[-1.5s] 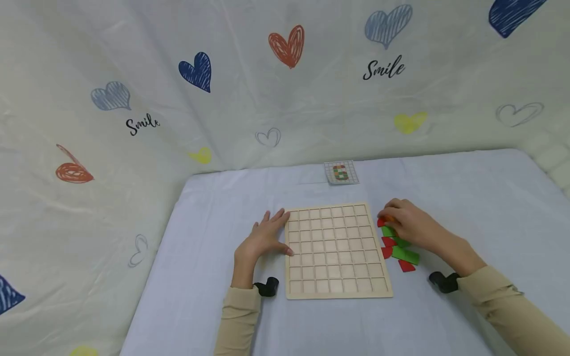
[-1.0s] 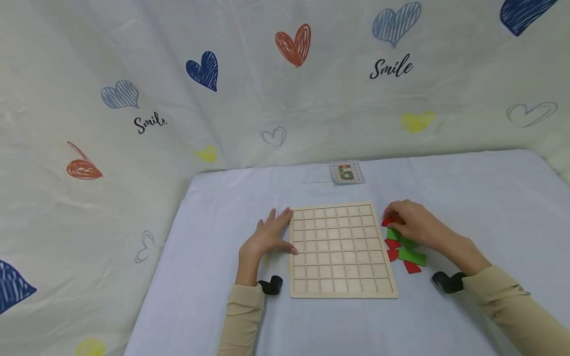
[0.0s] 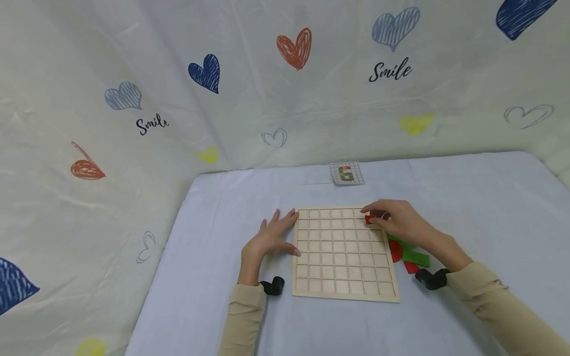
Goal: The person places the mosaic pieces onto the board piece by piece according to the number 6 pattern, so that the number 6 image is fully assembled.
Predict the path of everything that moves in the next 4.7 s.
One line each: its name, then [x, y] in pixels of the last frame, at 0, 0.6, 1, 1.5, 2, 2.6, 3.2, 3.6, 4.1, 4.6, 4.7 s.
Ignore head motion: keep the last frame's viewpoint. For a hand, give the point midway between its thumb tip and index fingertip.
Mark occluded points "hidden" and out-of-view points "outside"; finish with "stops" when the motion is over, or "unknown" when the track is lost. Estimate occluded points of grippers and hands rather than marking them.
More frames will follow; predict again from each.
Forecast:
red quarter-circle tile: [369, 220] [356, 222] [352, 223] stops
right hand: [375, 220] [363, 219] [357, 220] [354, 222] [352, 223] [370, 221] [397, 223] [404, 224] [403, 223] [400, 219] [399, 218]

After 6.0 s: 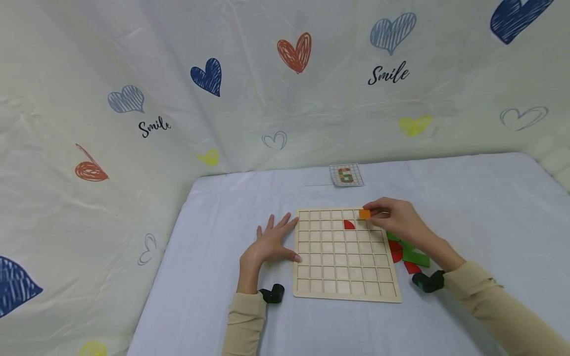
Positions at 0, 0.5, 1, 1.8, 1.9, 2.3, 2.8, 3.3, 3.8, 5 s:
orange square tile: [364, 215] [353, 218] [342, 223] [337, 225] stops
right hand: [375, 216] [362, 220] [351, 224] [345, 227] [345, 226] [346, 226] [362, 222] [387, 226] [404, 234] [400, 230]

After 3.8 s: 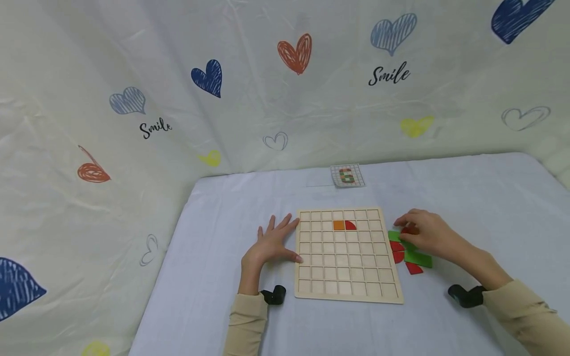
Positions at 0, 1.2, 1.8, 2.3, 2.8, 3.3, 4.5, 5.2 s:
red quarter-circle tile: hidden [397, 229] [371, 225] [355, 222] [342, 223] [330, 225] stops
right hand: [405, 235] [401, 230] [379, 224] [364, 223] [350, 222] [337, 223] [333, 224] [364, 223]

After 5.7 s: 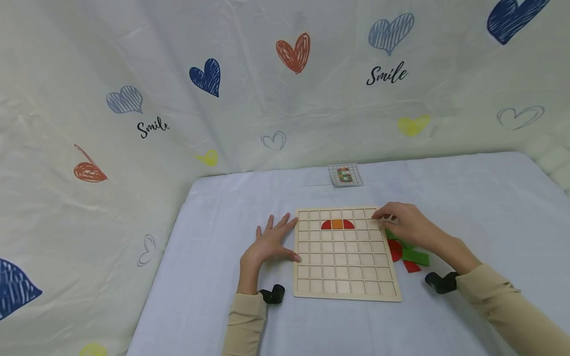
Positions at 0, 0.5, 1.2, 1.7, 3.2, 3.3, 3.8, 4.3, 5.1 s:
green square tile: [391, 235] [391, 235] [391, 234] [392, 234] [359, 228] [356, 229] [342, 233] [330, 234] [326, 234]
right hand: [385, 223] [396, 230] [396, 237] [393, 236] [369, 230] [366, 230] [352, 233] [339, 235] [335, 237]

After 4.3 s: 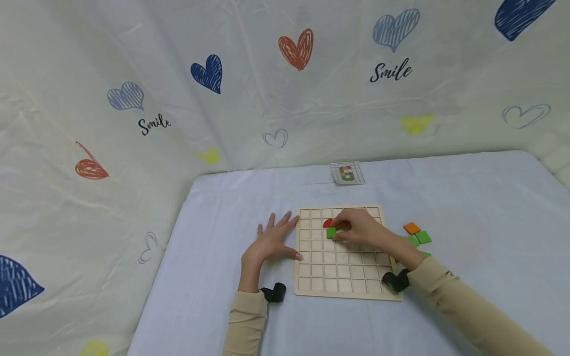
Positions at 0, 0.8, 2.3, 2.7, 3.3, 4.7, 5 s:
orange square tile: [411, 228] [411, 228] [411, 228] [411, 228] [410, 226] [402, 224] [394, 226]
right hand: [341, 233] [336, 236] [382, 232] [399, 229] [414, 228] [407, 226] [403, 226]

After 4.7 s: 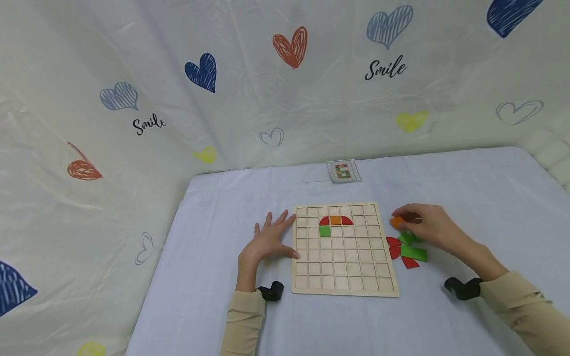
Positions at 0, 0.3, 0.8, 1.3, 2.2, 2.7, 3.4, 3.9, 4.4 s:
orange square tile: [397, 222] [390, 223] [375, 226] [363, 228] [341, 237] [330, 241] [324, 242] stops
right hand: [403, 223] [399, 223] [384, 228] [372, 231] [348, 238] [338, 243] [334, 245] [338, 242] [368, 236]

